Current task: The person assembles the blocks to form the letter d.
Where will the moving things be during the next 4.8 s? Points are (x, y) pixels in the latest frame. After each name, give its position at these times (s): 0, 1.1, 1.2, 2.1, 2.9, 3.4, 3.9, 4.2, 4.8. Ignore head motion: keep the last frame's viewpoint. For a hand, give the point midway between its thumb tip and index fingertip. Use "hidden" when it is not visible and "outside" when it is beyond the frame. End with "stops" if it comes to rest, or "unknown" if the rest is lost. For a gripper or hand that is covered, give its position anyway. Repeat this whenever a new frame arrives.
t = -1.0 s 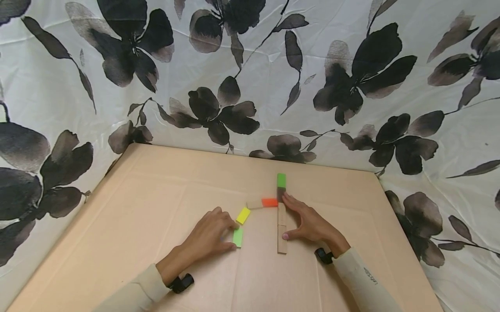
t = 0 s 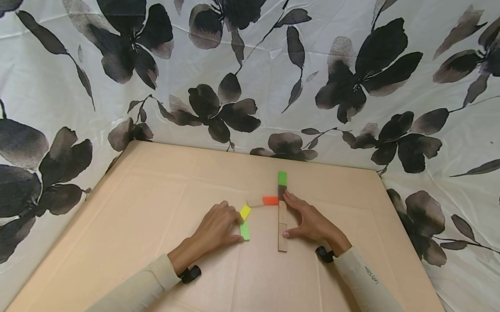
left hand: (240, 234) (240, 214) (240, 214) (249, 202) (266, 201) (266, 200) (255, 202) (254, 203) (242, 210)

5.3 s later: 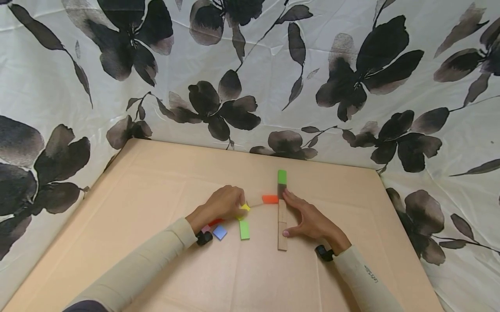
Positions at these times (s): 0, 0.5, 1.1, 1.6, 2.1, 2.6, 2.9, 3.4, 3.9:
left hand: (241, 210) (241, 219) (243, 230) (244, 230) (244, 232) (243, 230) (237, 224) (213, 219) (216, 226)

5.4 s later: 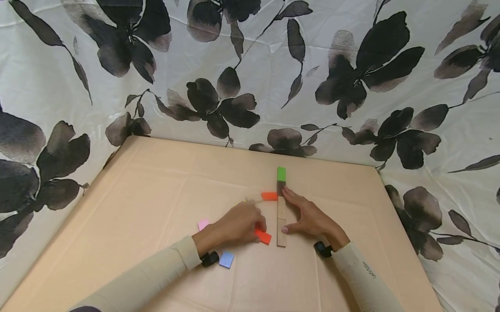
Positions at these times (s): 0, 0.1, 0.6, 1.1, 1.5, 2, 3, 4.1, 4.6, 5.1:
left hand: (261, 239) (259, 237) (255, 236) (252, 236) (241, 206) (241, 206) (254, 198) (264, 194) (256, 197) (248, 199)

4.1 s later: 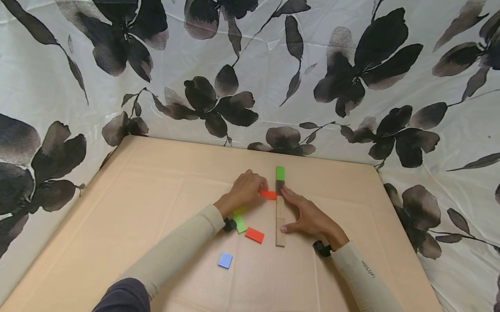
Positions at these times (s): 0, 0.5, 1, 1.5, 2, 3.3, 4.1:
left hand: (263, 194) (255, 197) (246, 199) (239, 205) (239, 205) (235, 226) (234, 222)

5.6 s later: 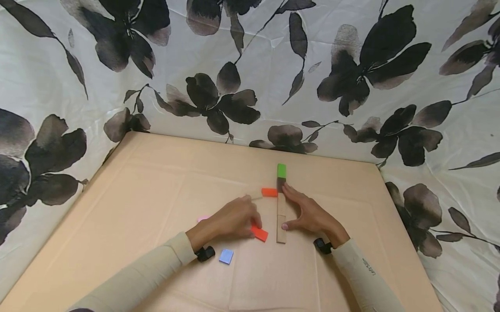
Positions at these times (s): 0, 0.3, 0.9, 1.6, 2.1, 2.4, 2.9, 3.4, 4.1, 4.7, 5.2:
blue square block: (226, 256) (226, 256) (226, 256) (233, 260) (265, 255) (271, 248) (271, 240) stops
left hand: (256, 233) (252, 231) (248, 234) (234, 264) (265, 261) (272, 251) (273, 243) (275, 244) (262, 239) (268, 241) (271, 245)

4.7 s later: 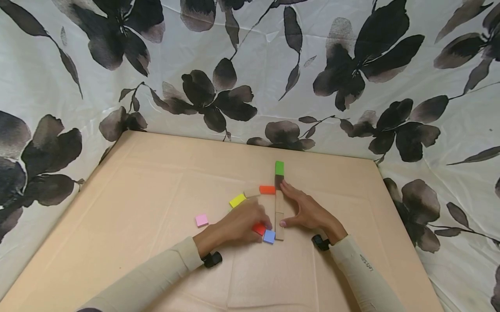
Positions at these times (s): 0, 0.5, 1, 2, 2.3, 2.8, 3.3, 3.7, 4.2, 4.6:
light green block: (233, 212) (233, 212) (233, 212) hidden hidden (236, 216) (236, 217) (241, 217) stops
left hand: (265, 236) (269, 240) (268, 239) (261, 231) (256, 226) (237, 220) (235, 219) (239, 216) (241, 214) (237, 206)

